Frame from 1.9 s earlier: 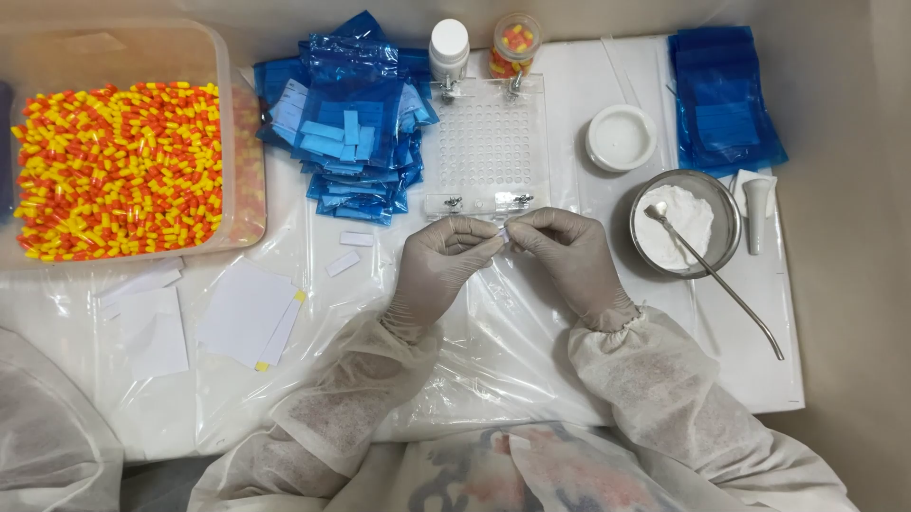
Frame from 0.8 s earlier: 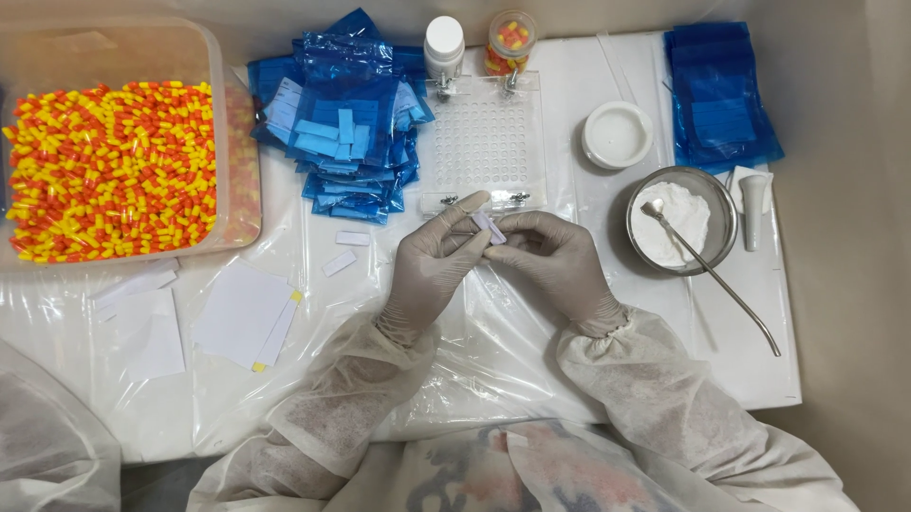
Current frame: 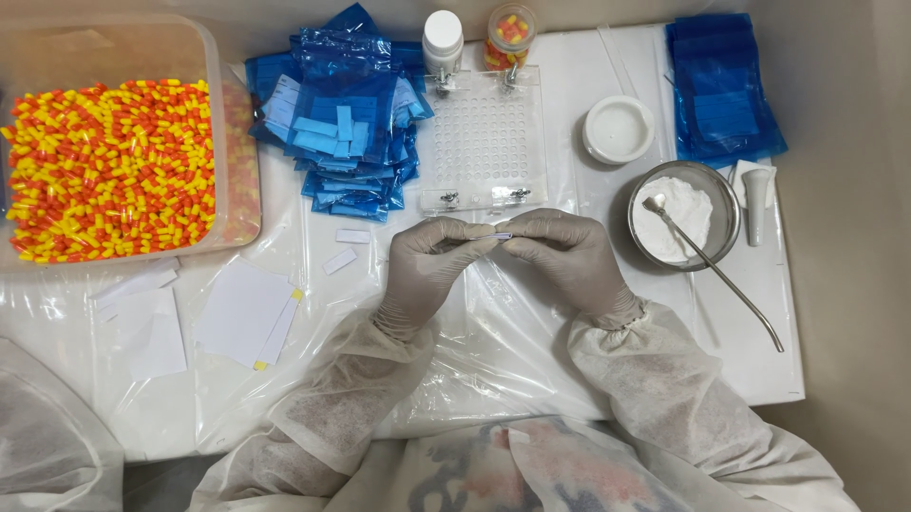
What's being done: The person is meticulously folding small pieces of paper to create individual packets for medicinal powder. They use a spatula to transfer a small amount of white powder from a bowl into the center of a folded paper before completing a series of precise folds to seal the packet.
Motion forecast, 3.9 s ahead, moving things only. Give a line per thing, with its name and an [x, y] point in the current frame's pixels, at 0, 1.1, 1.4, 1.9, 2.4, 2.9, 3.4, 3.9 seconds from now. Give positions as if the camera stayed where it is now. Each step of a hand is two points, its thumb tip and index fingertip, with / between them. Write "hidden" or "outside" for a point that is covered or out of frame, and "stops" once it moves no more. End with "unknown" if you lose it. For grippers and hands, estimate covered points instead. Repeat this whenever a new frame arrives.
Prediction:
left hand: [497, 242]/[488, 230] [496, 240]/[492, 229] [496, 238]/[491, 226] [490, 232]/[490, 220] [486, 220]/[486, 210] [489, 233]/[491, 222] stops
right hand: [502, 243]/[502, 228] [505, 231]/[505, 228] [509, 220]/[507, 226] [504, 223]/[503, 231] [485, 245]/[488, 215] stops

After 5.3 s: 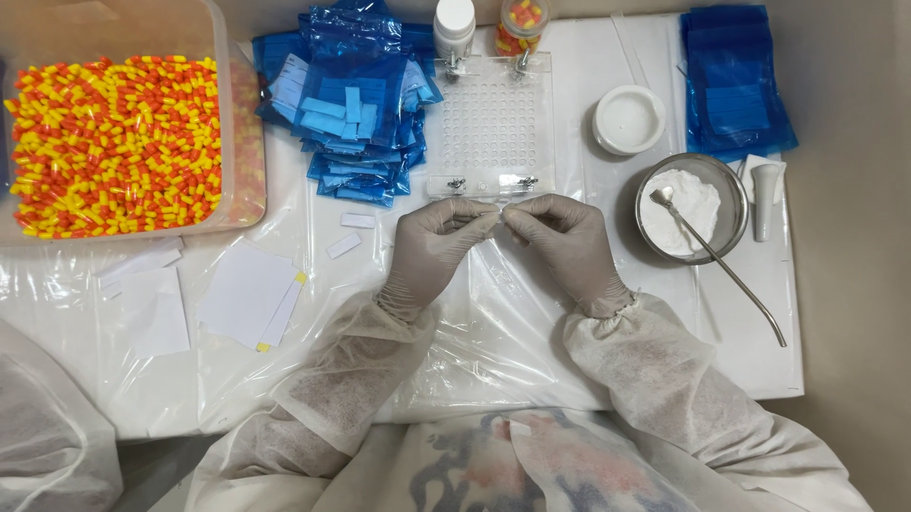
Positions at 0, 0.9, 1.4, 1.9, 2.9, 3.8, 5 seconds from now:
small folded white paper packet: [500, 212] [505, 212] [505, 221] [507, 217] [503, 213] hidden [313, 232]
left hand: [499, 216]/[495, 203] [500, 215]/[497, 201] [495, 222]/[495, 214] [499, 215]/[499, 207] [506, 217]/[504, 210] [495, 222]/[497, 213] [317, 245]/[314, 235]
right hand: [504, 215]/[509, 216] [488, 227]/[493, 203] [488, 233]/[492, 207] [491, 230]/[496, 209] [501, 215]/[503, 213] [489, 226]/[494, 222] [486, 233]/[473, 233]

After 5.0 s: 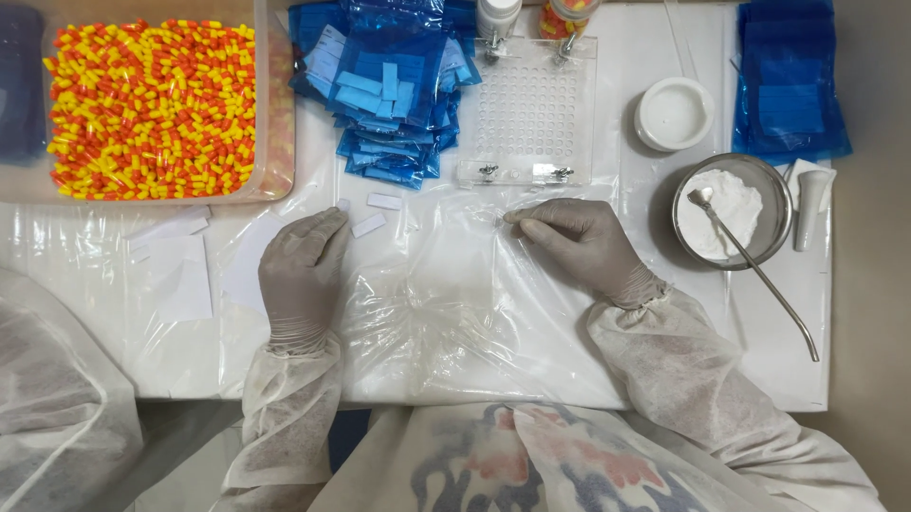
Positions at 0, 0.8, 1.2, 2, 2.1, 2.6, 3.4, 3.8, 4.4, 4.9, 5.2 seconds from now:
white square paper sheet: [256, 256] [278, 255] [341, 263] [523, 215] [526, 210] [539, 216] [539, 215] [536, 221] [539, 225] [535, 232] [533, 231]
left hand: [347, 223]/[345, 213] [281, 255]/[265, 241] [350, 252]/[343, 235] [512, 211]/[492, 161] [510, 206]/[496, 183] [515, 207]/[521, 192] [521, 198]/[526, 180] [521, 202]/[528, 190] [532, 207]/[534, 199] [527, 207]/[532, 195] [522, 210]/[527, 190]
right hand: [522, 222]/[508, 222] [524, 227]/[511, 231] [520, 239]/[511, 222] [539, 213]/[532, 178] [519, 223]/[522, 176] [545, 211]/[543, 200] [548, 211]/[538, 199] [542, 223]/[537, 187] [548, 213]/[548, 195] [550, 208]/[546, 192] [536, 222]/[537, 209]

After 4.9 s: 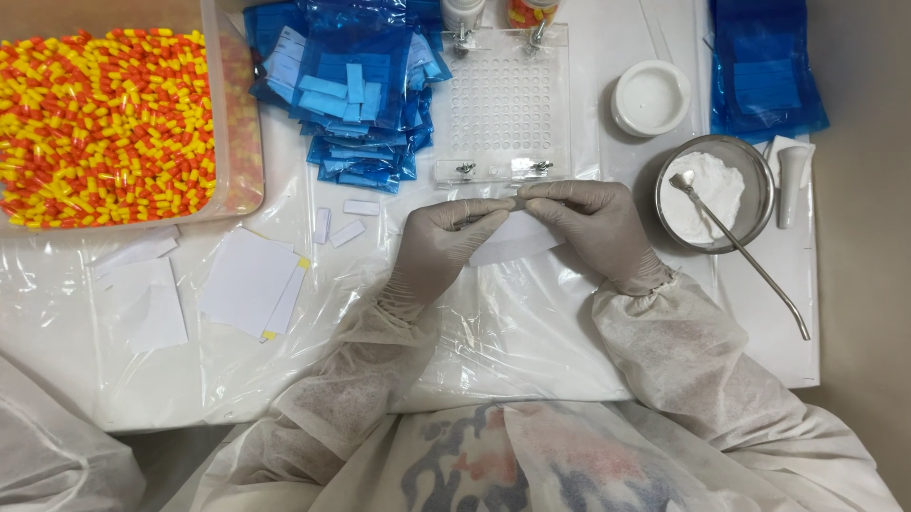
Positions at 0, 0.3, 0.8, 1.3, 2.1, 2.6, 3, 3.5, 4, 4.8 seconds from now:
left hand: [506, 207]/[511, 194] [501, 210]/[504, 189] [482, 214]/[490, 189] [509, 215]/[510, 207] [490, 209]/[496, 198] [494, 212]/[497, 202] [490, 207]/[493, 198] [496, 215]/[498, 207] [483, 219]/[488, 210] [460, 210]/[461, 206]
right hand: [530, 205]/[525, 190] [516, 221]/[517, 207] [525, 214]/[523, 205] [523, 212]/[522, 211] [524, 207]/[527, 214] [509, 226]/[510, 213] [516, 216]/[517, 209] [514, 215]/[513, 212] [515, 219]/[512, 214] [533, 212]/[534, 205]

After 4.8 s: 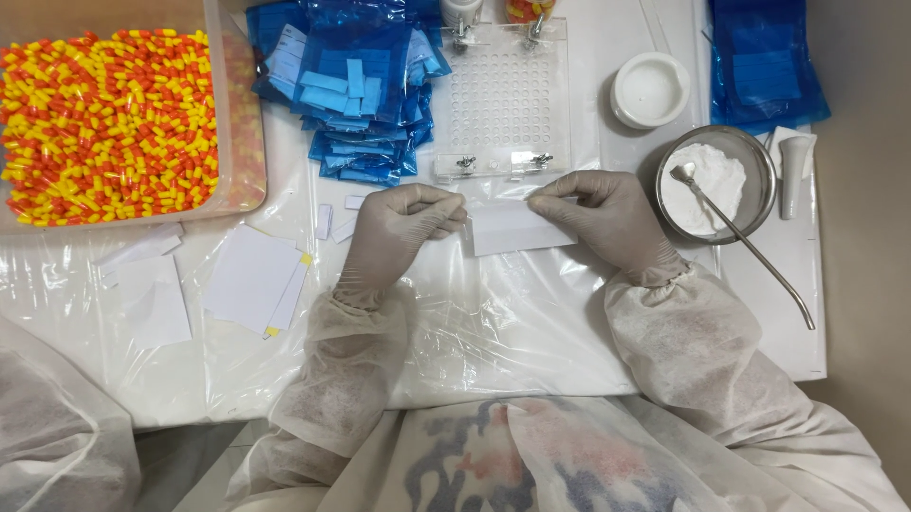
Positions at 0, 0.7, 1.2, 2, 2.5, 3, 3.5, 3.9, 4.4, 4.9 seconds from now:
white square paper sheet: [520, 226] [507, 236] [484, 219] [495, 214] [497, 215] [508, 199] [513, 207] [516, 207] [520, 208] [524, 218]
long metal spatula spoon: [744, 242] [744, 242] [744, 242] [744, 242] [744, 242] [744, 242] [746, 241] [761, 237] [763, 234] [774, 242]
left hand: [460, 201]/[461, 198] [497, 205]/[498, 200] [462, 192]/[465, 189] [492, 227]/[486, 178] [470, 194]/[475, 181] [474, 192]/[479, 178] [472, 201]/[481, 184] [478, 195]/[488, 180] [481, 198]/[489, 183] [488, 205]/[502, 191]
right hand: [533, 203]/[534, 196] [513, 220]/[508, 215] [518, 244]/[516, 169] [511, 239]/[503, 185] [526, 219]/[522, 169] [584, 256]/[607, 199] [755, 259]/[782, 236] [790, 249]/[772, 240] [788, 245]/[769, 239] [812, 257]/[785, 252]

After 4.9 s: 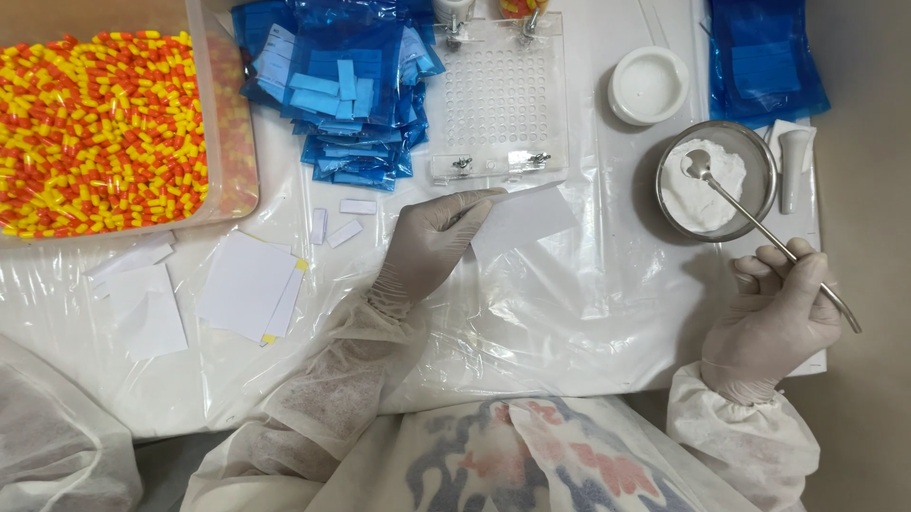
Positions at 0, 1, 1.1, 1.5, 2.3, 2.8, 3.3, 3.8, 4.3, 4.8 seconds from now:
white square paper sheet: [522, 220] [521, 232] [521, 230] [522, 228] [525, 228] [526, 233] [527, 233] [526, 245] stops
long metal spatula spoon: [776, 240] [654, 241] [718, 237] [764, 234] [759, 232] [763, 232] [762, 239] [648, 271] [642, 247] [778, 244]
left hand: [485, 209]/[500, 193] [488, 212]/[509, 202] [486, 211]/[506, 202] [488, 210]/[508, 201] [490, 210]/[512, 202] [492, 213]/[512, 205] stops
right hand: [815, 256]/[787, 251] [704, 231]/[673, 237] [773, 244]/[736, 237] [804, 245]/[775, 238] [795, 239]/[774, 237] [801, 238]/[777, 238] [809, 250]/[777, 247] [689, 267]/[658, 272] [688, 232]/[656, 240] [827, 254]/[791, 246]

